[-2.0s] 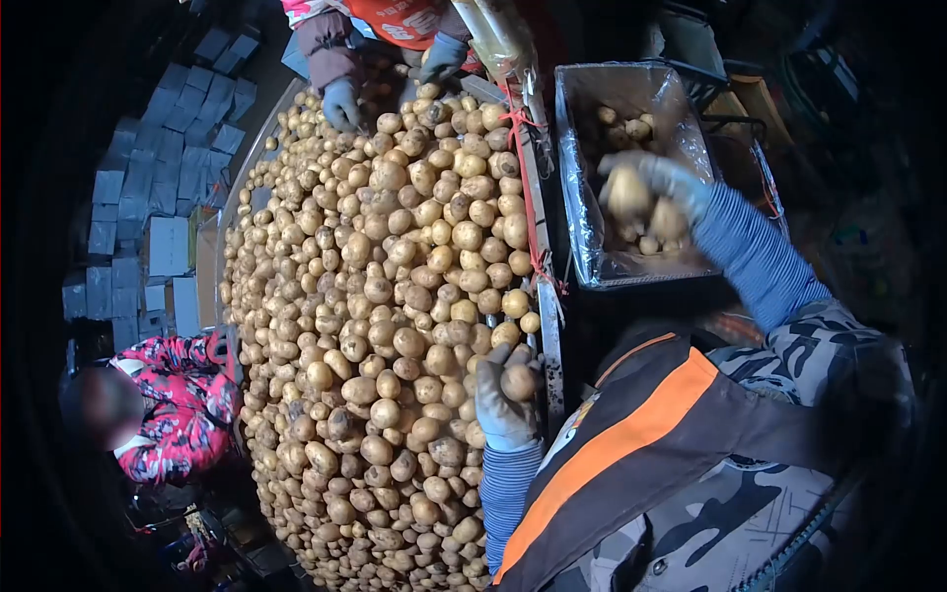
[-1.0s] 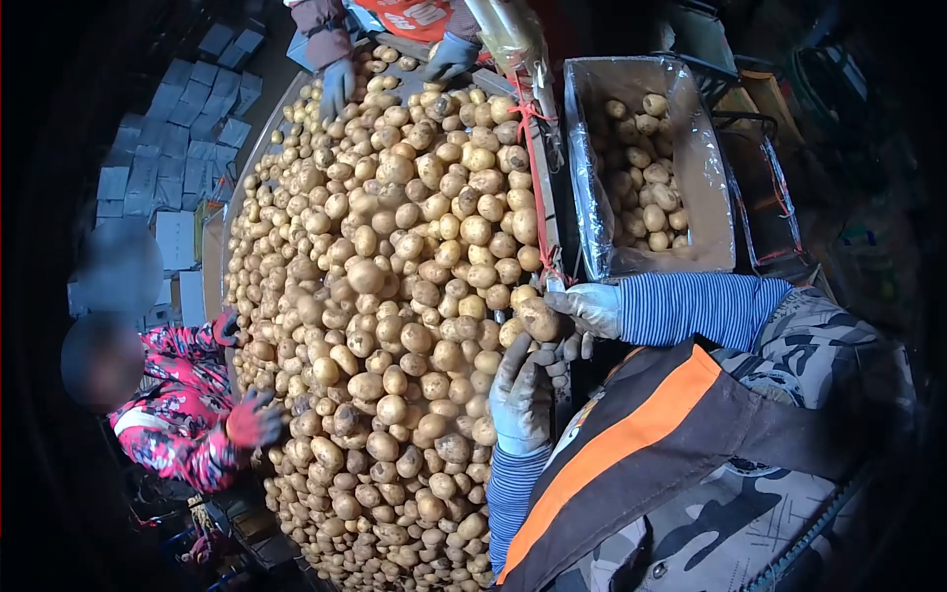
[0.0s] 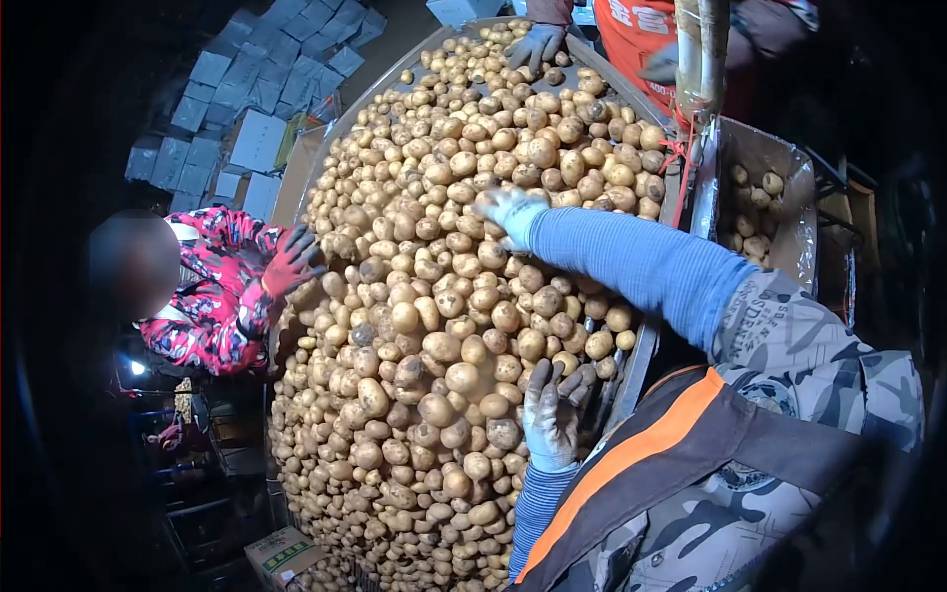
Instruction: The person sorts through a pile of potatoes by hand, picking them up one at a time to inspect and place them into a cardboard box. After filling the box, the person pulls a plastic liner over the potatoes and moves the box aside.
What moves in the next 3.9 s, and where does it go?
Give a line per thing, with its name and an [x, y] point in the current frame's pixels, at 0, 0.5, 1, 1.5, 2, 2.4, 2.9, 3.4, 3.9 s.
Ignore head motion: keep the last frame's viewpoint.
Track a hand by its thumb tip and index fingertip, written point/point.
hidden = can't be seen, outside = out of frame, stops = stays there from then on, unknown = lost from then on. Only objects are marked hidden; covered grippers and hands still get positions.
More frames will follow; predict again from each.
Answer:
round yellow potato: [487, 203] [671, 289] [731, 313] hidden hidden hidden hidden hidden hidden
round tan potato: hidden hidden hidden hidden hidden hidden [526, 149] [545, 272] [536, 267]
left hand: [553, 390]/[547, 363] [608, 373]/[605, 347] [661, 357]/[661, 337] [636, 352]/[636, 332] [564, 430]/[552, 408] [546, 438]/[536, 419] [547, 419]/[544, 400] [548, 418]/[534, 399] [570, 429]/[548, 400]
right hand: [510, 240]/[480, 208] [692, 246]/[646, 253] [755, 289]/[726, 279] [698, 371]/[687, 360] [559, 327]/[537, 314] [529, 259]/[517, 251] [539, 169]/[524, 137] [524, 253]/[501, 280] [571, 300]/[558, 251]

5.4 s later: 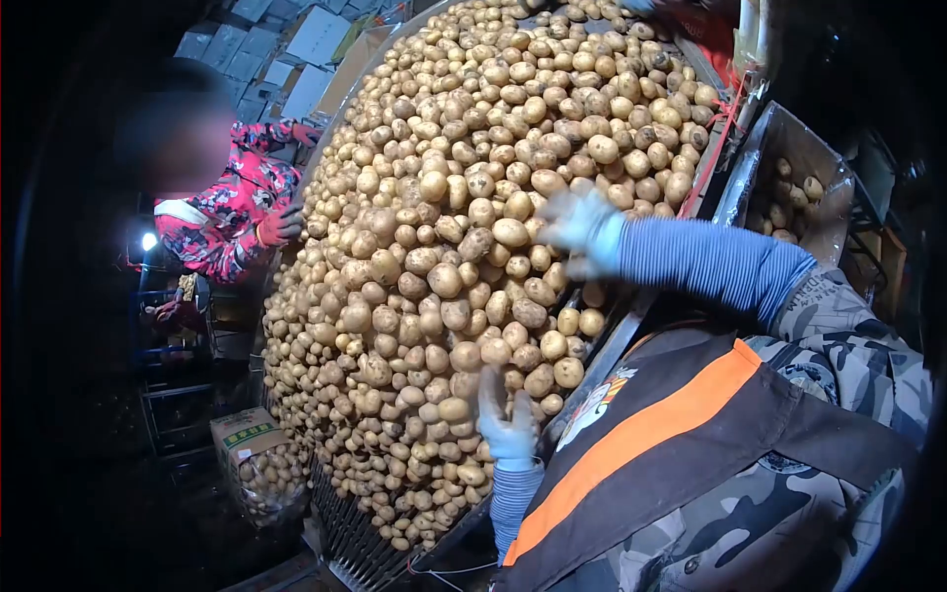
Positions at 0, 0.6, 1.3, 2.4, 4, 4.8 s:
left hand: [518, 389]/[491, 364] [568, 388]/[524, 363] [585, 274]/[557, 236] [543, 289]/[527, 271] [448, 317]/[445, 283] [434, 322]/[414, 305]
right hand: [572, 262]/[547, 234] [611, 187]/[586, 145] [636, 239]/[621, 216] [552, 239]/[534, 221] [478, 188]/[466, 187] [537, 285]/[523, 283]

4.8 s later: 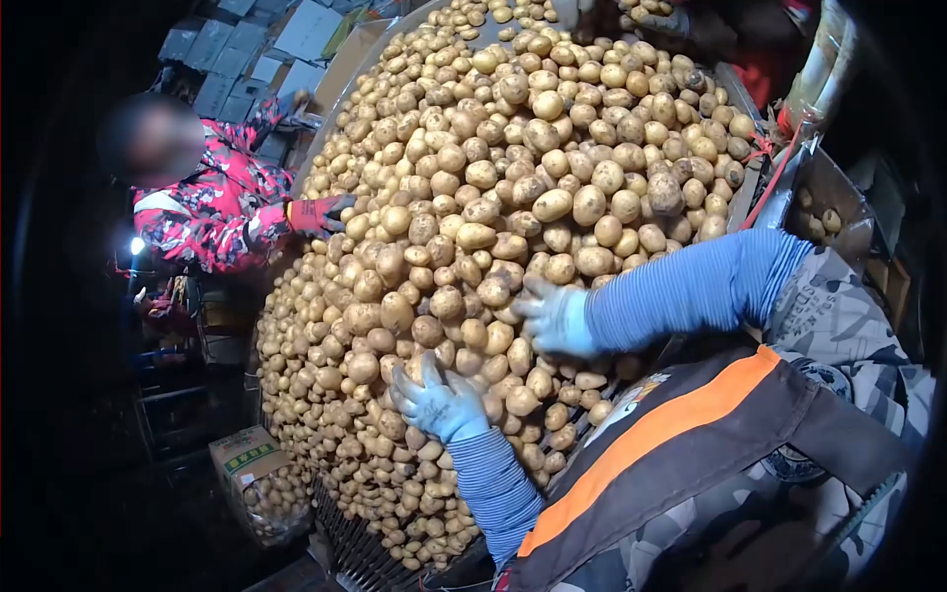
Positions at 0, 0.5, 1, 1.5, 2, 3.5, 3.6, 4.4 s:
left hand: [452, 375]/[430, 357] [474, 370]/[458, 353] [556, 432]/[548, 418] [546, 422]/[538, 405] [554, 401]/[549, 384] [670, 358]/[660, 317] [645, 366]/[626, 326] [506, 284]/[483, 261]
right hand: [565, 340]/[549, 336] [557, 324]/[537, 296] [539, 348]/[516, 334] [572, 353]/[557, 333] [568, 330]/[558, 356] [788, 295]/[782, 276] [740, 307]/[729, 289] [674, 285]/[665, 262]

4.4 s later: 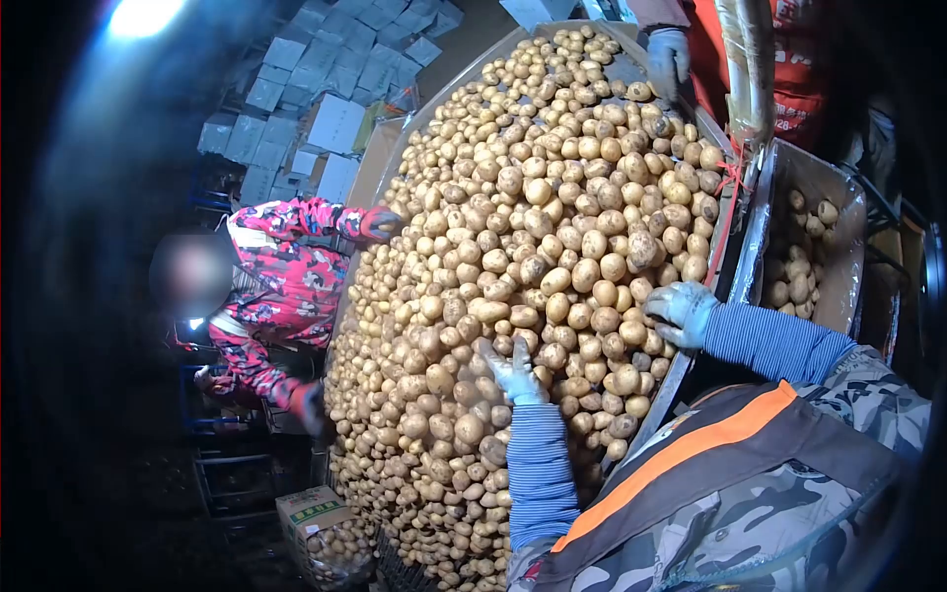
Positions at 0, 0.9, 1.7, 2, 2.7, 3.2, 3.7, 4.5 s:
left hand: [523, 350]/[503, 333] [503, 219]/[490, 225] [544, 397]/[508, 389] [542, 393]/[510, 388] [525, 336]/[493, 335] [509, 258]/[525, 252] [463, 170]/[473, 169] [486, 255]/[452, 230]
right hand: [660, 329]/[650, 310] [653, 332]/[646, 310] [668, 317]/[648, 300] [674, 311]/[651, 292] [664, 333]/[647, 307] [657, 331]/[645, 308] stops

